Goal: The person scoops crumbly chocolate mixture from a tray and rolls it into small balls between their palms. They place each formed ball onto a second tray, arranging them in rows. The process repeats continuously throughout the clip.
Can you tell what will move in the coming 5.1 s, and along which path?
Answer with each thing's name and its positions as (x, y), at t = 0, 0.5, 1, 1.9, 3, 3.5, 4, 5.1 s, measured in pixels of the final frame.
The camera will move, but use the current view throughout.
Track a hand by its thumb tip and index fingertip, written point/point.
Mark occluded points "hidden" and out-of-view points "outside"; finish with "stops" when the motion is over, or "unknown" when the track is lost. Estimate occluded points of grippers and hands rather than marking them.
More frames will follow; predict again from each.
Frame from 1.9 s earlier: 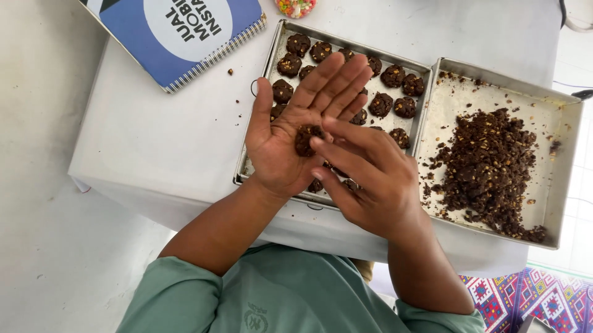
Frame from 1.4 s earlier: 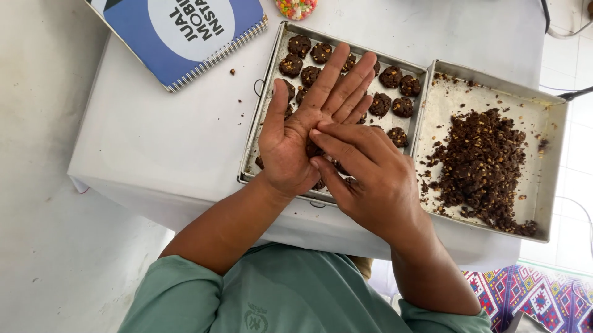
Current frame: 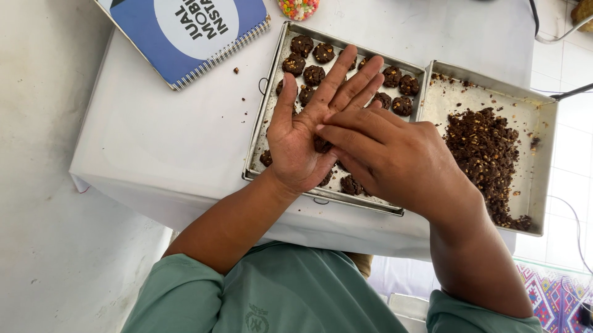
chocolate nut dough ball: (323, 142) hidden hidden hidden (326, 140) (326, 142) (326, 141) (393, 147)
left hand: (288, 77)/(356, 49) (287, 75)/(357, 49) (264, 74)/(337, 38) (301, 74)/(379, 62) (282, 74)/(362, 52) (281, 75)/(362, 51) (281, 74)/(361, 49) (267, 83)/(319, 46)
right hand: (337, 143)/(322, 128) (337, 144)/(318, 140) (312, 178)/(300, 143) (349, 154)/(323, 151) (344, 151)/(342, 143) (340, 148)/(342, 140) (338, 152)/(327, 143) (390, 159)/(393, 131)

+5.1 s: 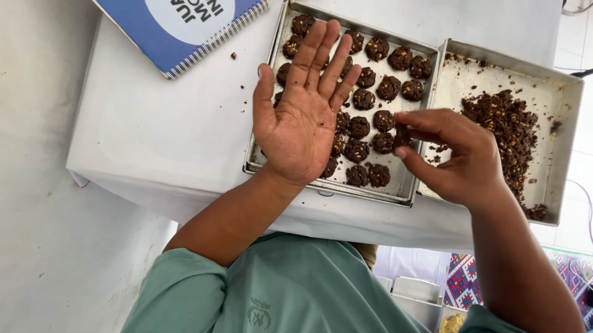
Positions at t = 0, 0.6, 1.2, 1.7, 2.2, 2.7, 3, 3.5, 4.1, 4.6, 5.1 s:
chocolate nut dough ball: (402, 137) (421, 163) (410, 171) (403, 169) (398, 166) stops
chocolate nut dough ball: (407, 122) (407, 122) (407, 122) (407, 122) (407, 122) (407, 122) (407, 122) (405, 121) (409, 110) stops
left hand: (265, 71)/(322, 27) (395, 162)/(407, 153) (346, 174)/(363, 178) (344, 170)/(360, 173) (353, 175)/(356, 170) (374, 156)/(381, 153) (385, 144)/(380, 134) (391, 124)/(393, 110) (390, 116)/(393, 103) stops
right hand: (398, 151)/(403, 121) (420, 177)/(425, 146) (408, 183)/(404, 157) (399, 178)/(384, 154) (401, 178)/(396, 156) (418, 153)/(411, 130) (421, 127)/(418, 107) (415, 135)/(400, 110) (418, 139)/(401, 114) (408, 152)/(399, 126) (405, 153)/(406, 141)

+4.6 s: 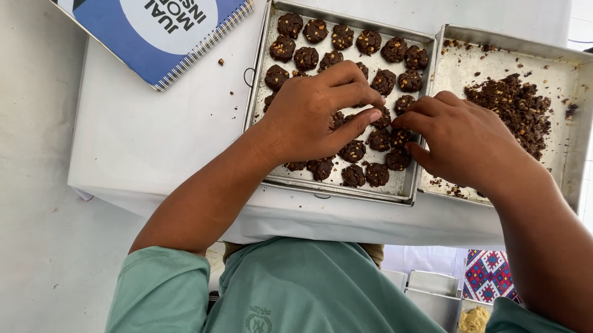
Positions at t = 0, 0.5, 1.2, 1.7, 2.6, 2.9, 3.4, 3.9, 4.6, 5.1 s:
left hand: (378, 112)/(381, 105) (375, 111)/(379, 106) (370, 105)/(376, 95) (259, 98)/(259, 86) (249, 115)/(242, 112) (250, 115)/(238, 109) (260, 107)/(232, 113) (253, 106)/(229, 112) (251, 102)/(229, 112) (251, 105)/(235, 119)
right hand: (407, 149)/(396, 121) (402, 151)/(404, 138) (403, 165)/(404, 142) (429, 135)/(431, 135) (425, 132)/(431, 128) stops

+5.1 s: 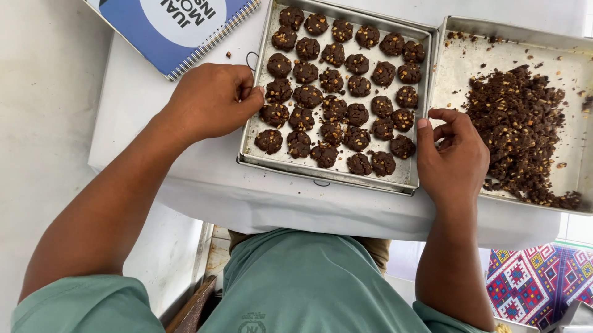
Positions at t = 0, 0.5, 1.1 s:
square metal tray of cookies: (339, 94) (339, 89) (326, 87)
left hand: (254, 92)/(239, 106) (271, 88)/(241, 95) (246, 104)/(224, 109)

